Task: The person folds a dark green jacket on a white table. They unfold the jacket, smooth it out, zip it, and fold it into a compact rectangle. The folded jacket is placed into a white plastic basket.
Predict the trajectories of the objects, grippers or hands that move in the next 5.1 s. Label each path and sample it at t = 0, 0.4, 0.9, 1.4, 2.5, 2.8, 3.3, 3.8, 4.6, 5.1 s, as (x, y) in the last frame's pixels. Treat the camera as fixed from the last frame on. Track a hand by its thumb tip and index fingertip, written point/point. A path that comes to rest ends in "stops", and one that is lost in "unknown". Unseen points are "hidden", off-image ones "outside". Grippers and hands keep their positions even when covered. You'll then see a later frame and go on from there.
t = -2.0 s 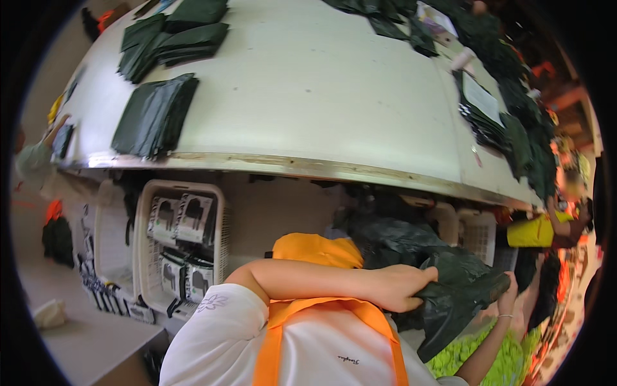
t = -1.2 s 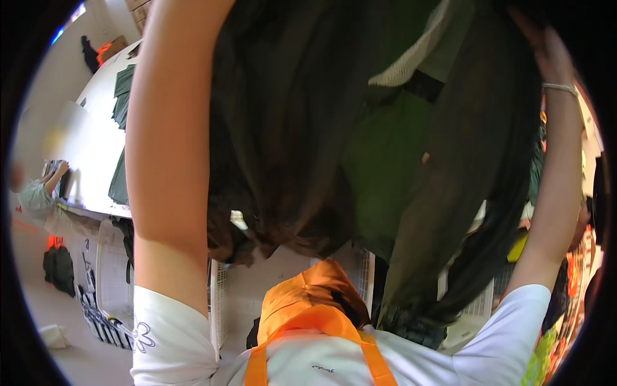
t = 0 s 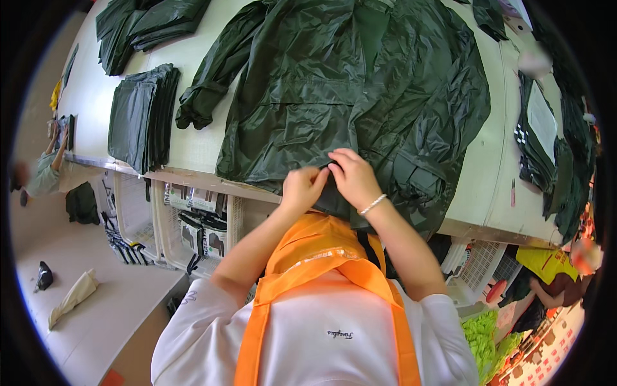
dark green jacket: (355, 96) (356, 109) (360, 114) (375, 136) (372, 130) (373, 129) (377, 131) (376, 136) (374, 138) (371, 126)
left hand: (324, 175)/(318, 179) (301, 173)/(311, 175) (319, 162)/(321, 163) (278, 124)/(280, 129) (370, 187)/(377, 192) (380, 178)/(376, 177) (384, 187)/(381, 187) (357, 192)/(359, 193) (360, 200)/(360, 201) (338, 205)/(339, 195)
right hand: (333, 166)/(333, 154) (369, 163)/(383, 163) (349, 175)/(369, 163) (512, 204)/(516, 204) (375, 190)/(376, 190) (365, 218)/(364, 219) (362, 205)/(358, 206) (376, 207)/(372, 210) (367, 206)/(364, 209) (364, 207)/(364, 207)

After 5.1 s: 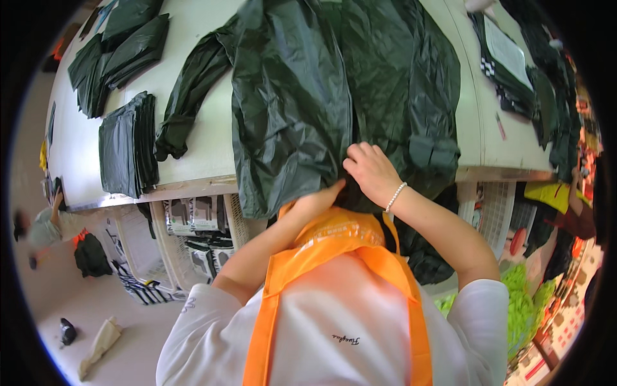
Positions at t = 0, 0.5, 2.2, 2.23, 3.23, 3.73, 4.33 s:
dark green jacket: (342, 96) (335, 103) (341, 68) (343, 67) (338, 64) (336, 75) (330, 87)
left hand: (331, 182)/(330, 174) (347, 240)/(332, 227) (301, 22)/(297, 28) (309, 23)/(304, 29) (328, 21)/(325, 27) (326, 69)/(315, 77) (332, 75)/(329, 80)
right hand: (353, 170)/(353, 170) outside (327, 33)/(339, 21) (329, 34)/(338, 23) (333, 28)/(333, 24) (344, 85)/(342, 79) (334, 84)/(338, 85)

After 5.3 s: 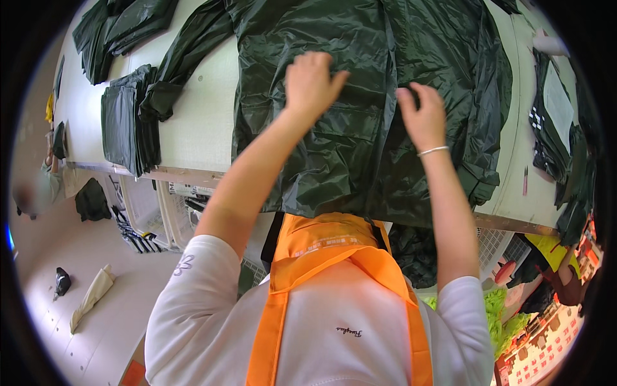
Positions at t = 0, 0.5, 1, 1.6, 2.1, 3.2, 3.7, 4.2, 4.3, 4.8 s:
dark green jacket: (371, 87) (370, 90) (372, 89) (376, 106) (377, 112) (392, 111) (391, 117) (398, 130) (400, 133) (401, 136)
small pink thread snips: (525, 180) (525, 180) (525, 180) (525, 180) (525, 180) (525, 180) (525, 180) (506, 192) (460, 212) (417, 230)
left hand: (342, 73)/(324, 60) (375, 82)/(368, 91) (334, 136)/(327, 133) (354, 192)/(350, 185) (343, 189)/(338, 178) (349, 192)/(350, 189) (369, 183)/(357, 184) (378, 208)/(375, 200) (383, 208)/(382, 200) (398, 217)/(397, 209)
right hand: (407, 92)/(417, 85) (374, 95)/(378, 94) (373, 66)/(383, 66) (377, 203)/(380, 196) (401, 189)/(401, 184) (363, 196)/(362, 192) (525, 168)/(530, 167) (502, 188)/(503, 182) (459, 209)/(462, 200) (413, 226)/(420, 216)

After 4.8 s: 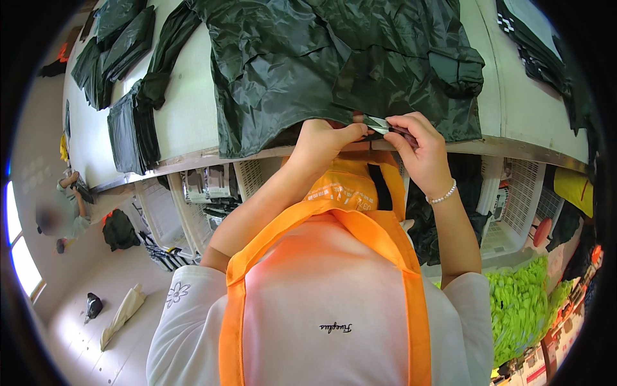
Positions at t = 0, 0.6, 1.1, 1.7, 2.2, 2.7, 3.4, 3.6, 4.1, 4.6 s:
dark green jacket: (337, 48) (333, 49) (338, 50) (340, 51) (336, 52) (308, 39) (244, 37) (228, 47) (255, 40) (251, 38)
small pink thread snips: (384, 126) (375, 133) (373, 141) (375, 133) (371, 131) (342, 103) (237, 90) (194, 103) (219, 84) (183, 107)
left hand: (363, 126)/(363, 121) (340, 122)/(347, 127) (346, 125)/(351, 129) (349, 127)/(351, 134) (346, 128)/(350, 135) (327, 157)/(325, 162) (185, 111)/(182, 106) (211, 139)/(204, 131) (185, 101)/(191, 103) (186, 97)/(189, 83)
right hand: (389, 136)/(392, 123) (372, 137)/(375, 128) (372, 141)/(375, 136) (368, 135)/(371, 128) (369, 135)/(370, 126) (329, 110)/(336, 89) (241, 90)/(240, 76) (209, 99)/(201, 87) (228, 90)/(228, 87) (195, 110)/(185, 94)

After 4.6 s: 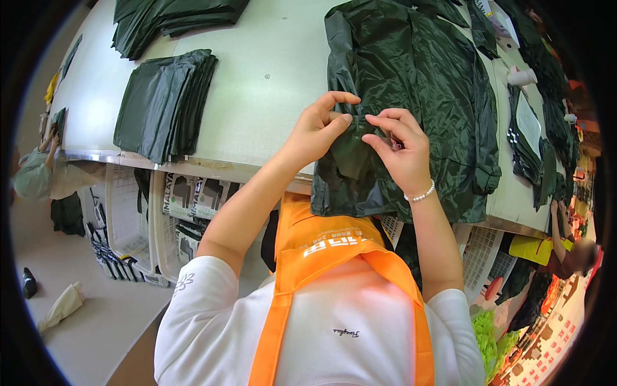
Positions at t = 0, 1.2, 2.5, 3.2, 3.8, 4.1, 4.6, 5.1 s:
dark green jacket: (410, 106) (408, 112) (410, 110) (410, 115) (406, 117) (409, 117) (409, 116) (398, 118)
small pink thread snips: (393, 141) (384, 133) (381, 121) (342, 172) (423, 121) (430, 145) (386, 154) (375, 148)
left hand: (348, 118)/(354, 107) (357, 127)/(352, 123) (360, 132)/(361, 124) (286, 92)/(278, 84) (308, 127)/(303, 138) (329, 153)/(320, 164) (349, 152)/(341, 154) (313, 150)/(306, 152)
right hand: (366, 140)/(369, 122) (382, 136)/(387, 127) (381, 128)/(380, 115) (324, 174)/(335, 162) (404, 112)/(413, 106) (409, 136)/(421, 133) (388, 159)/(394, 152) (367, 159)/(376, 149)

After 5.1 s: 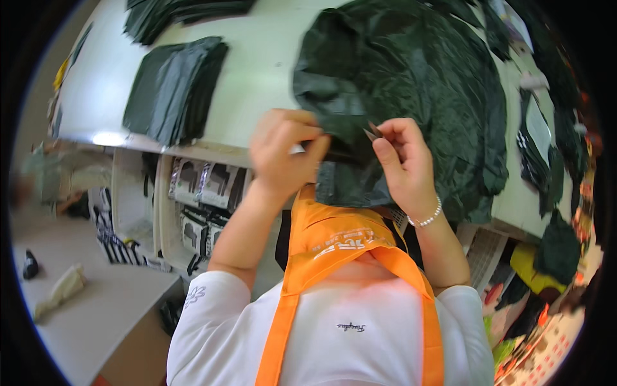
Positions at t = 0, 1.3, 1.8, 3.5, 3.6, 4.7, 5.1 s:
dark green jacket: (400, 106) (484, 138) (492, 141) (493, 144) (494, 144) (496, 145) (498, 146)
small pink thread snips: (375, 134) (506, 173) (512, 170) (514, 174) stops
left hand: (312, 134)/(304, 135) (487, 167)/(489, 148) (501, 160)/(499, 159) (506, 173)/(501, 168) stops
right hand: (366, 145)/(376, 135) (501, 169)/(502, 163) (509, 168)/(506, 170) (514, 178)/(515, 175) (515, 178)/(516, 175) (514, 175)/(516, 166) (515, 177)/(519, 172)

